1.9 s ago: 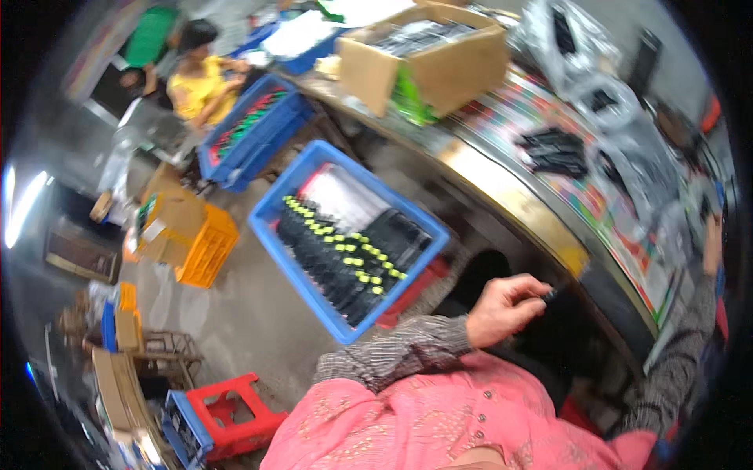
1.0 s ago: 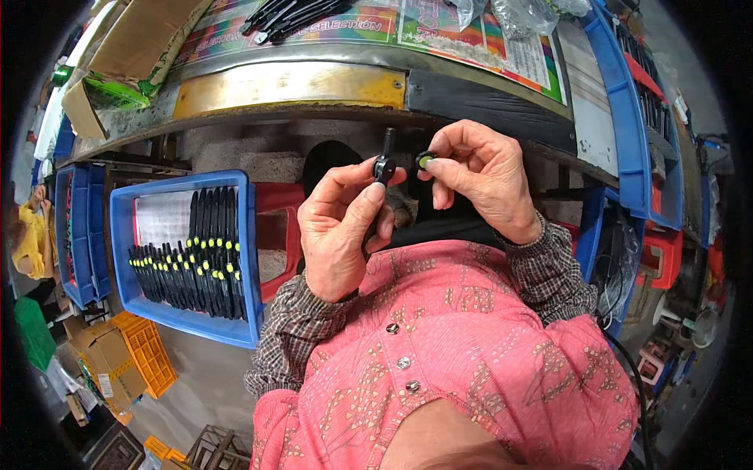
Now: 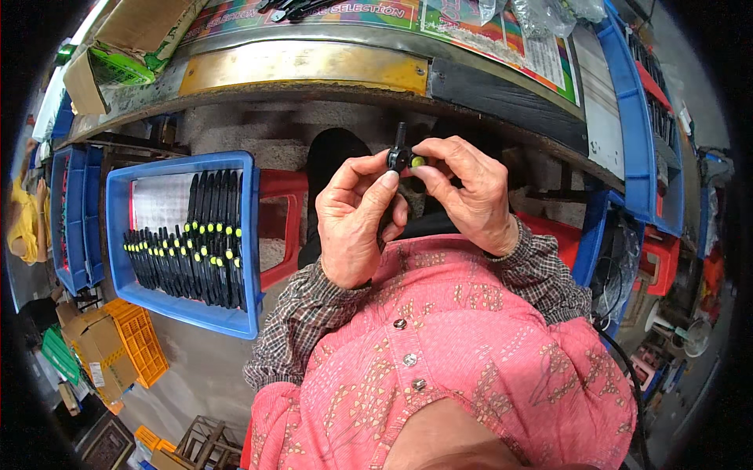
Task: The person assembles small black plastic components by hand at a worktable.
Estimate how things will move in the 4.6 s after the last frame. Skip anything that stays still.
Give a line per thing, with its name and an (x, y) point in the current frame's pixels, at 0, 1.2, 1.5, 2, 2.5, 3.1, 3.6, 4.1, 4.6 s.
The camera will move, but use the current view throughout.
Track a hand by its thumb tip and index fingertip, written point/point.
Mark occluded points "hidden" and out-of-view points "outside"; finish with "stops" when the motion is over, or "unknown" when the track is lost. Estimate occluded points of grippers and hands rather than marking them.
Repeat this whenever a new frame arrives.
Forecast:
black plastic drawing compass body: (399, 156) (424, 158) (424, 156) (427, 158) (428, 157) (422, 156) stops
small round yellow-green cap: (418, 162) (436, 162) (435, 160) (435, 160) (436, 159) (430, 157) (430, 155) hidden hidden
left hand: (392, 179)/(393, 158) (416, 180)/(417, 158) stops
right hand: (419, 172)/(424, 151) (430, 179)/(437, 148) (429, 176)/(437, 148) (430, 175)/(440, 148) (431, 173)/(440, 151) (428, 169)/(435, 150) (425, 163)/(431, 158) (427, 150)/(431, 167) (422, 157)/(432, 169)

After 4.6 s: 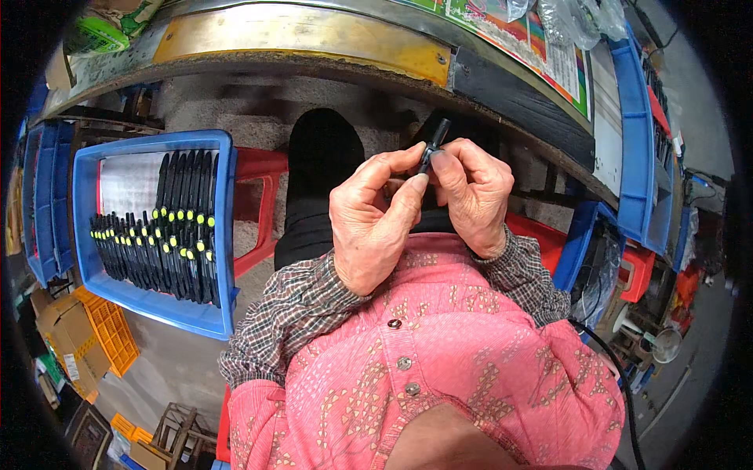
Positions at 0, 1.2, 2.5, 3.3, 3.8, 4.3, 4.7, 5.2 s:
right hand: (431, 156)/(438, 168) (428, 155)/(439, 160) (427, 160)/(432, 125) (421, 166)/(437, 133) (414, 159)/(436, 157) (409, 164)/(434, 160) (412, 156)/(432, 161) (423, 156)/(439, 163)

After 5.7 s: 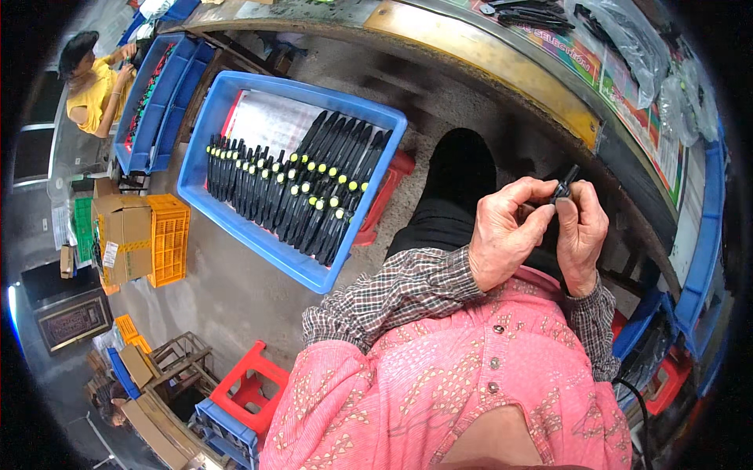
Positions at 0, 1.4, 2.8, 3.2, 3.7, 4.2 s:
black plastic drawing compass body: (561, 190) (530, 182) (408, 189) (286, 117) (284, 111) (289, 119)
left hand: (551, 211)/(556, 189) (534, 195)/(533, 159) (375, 198)/(385, 176) (289, 141)/(284, 136) (289, 132)/(286, 129) (293, 140)/(287, 138)
right hand: (560, 193)/(566, 203) (538, 213)/(542, 207) (475, 216)/(473, 207) (475, 213)/(476, 208) stops

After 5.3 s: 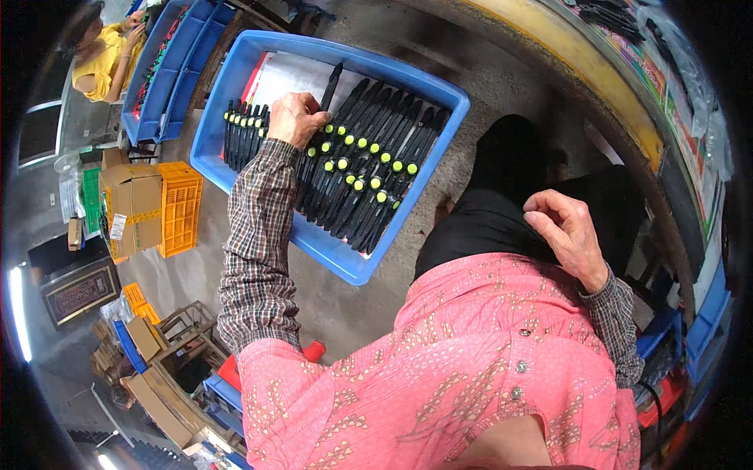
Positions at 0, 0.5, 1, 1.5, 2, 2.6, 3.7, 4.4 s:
black plastic drawing compass body: (329, 92) (330, 92) (337, 94) (344, 96) stops
left hand: (327, 114)/(314, 110) (328, 115)/(315, 113) (328, 114)/(319, 106) (326, 110)/(321, 101) (325, 101)/(321, 93) (321, 131)/(336, 118) (337, 156)/(357, 140) (342, 167)/(365, 153)

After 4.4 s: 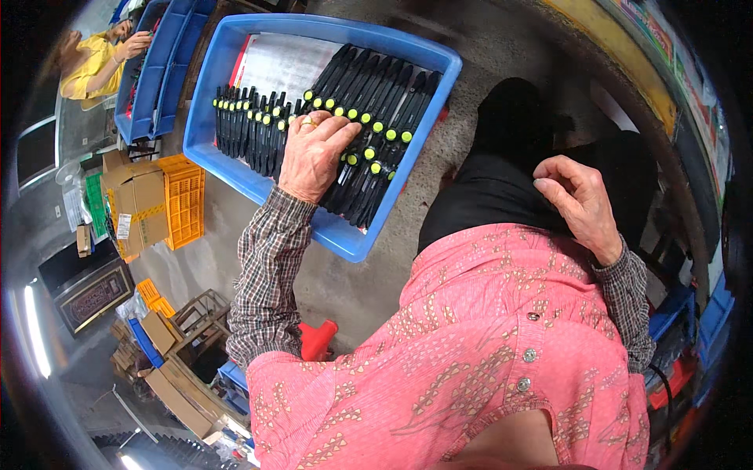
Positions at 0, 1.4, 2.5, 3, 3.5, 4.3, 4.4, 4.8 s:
left hand: (334, 143)/(356, 126) (291, 119)/(304, 106) (268, 112)/(287, 92) (261, 104)/(277, 91) (266, 102)/(279, 96) (277, 91)/(276, 90) (276, 90)/(276, 89) (247, 91)/(260, 81)

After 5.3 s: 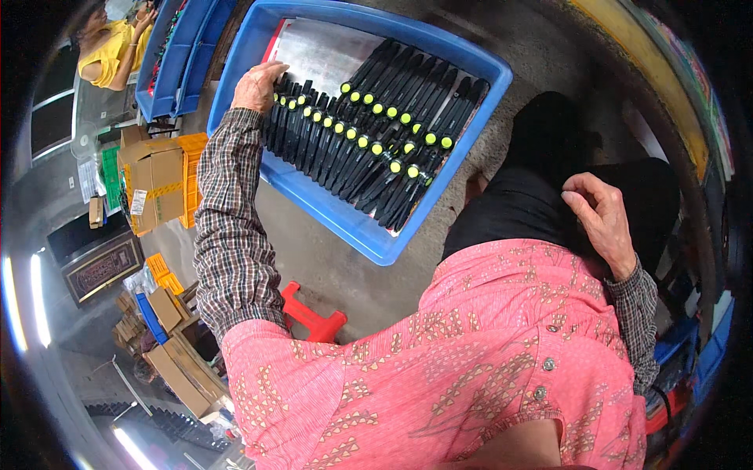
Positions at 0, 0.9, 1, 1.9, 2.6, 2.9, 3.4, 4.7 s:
left hand: (271, 75)/(284, 65) (243, 78)/(259, 62) (253, 81)/(268, 67) (256, 79)/(265, 73) (334, 84)/(343, 72) (333, 87)/(343, 75) (392, 63)/(417, 38) unknown

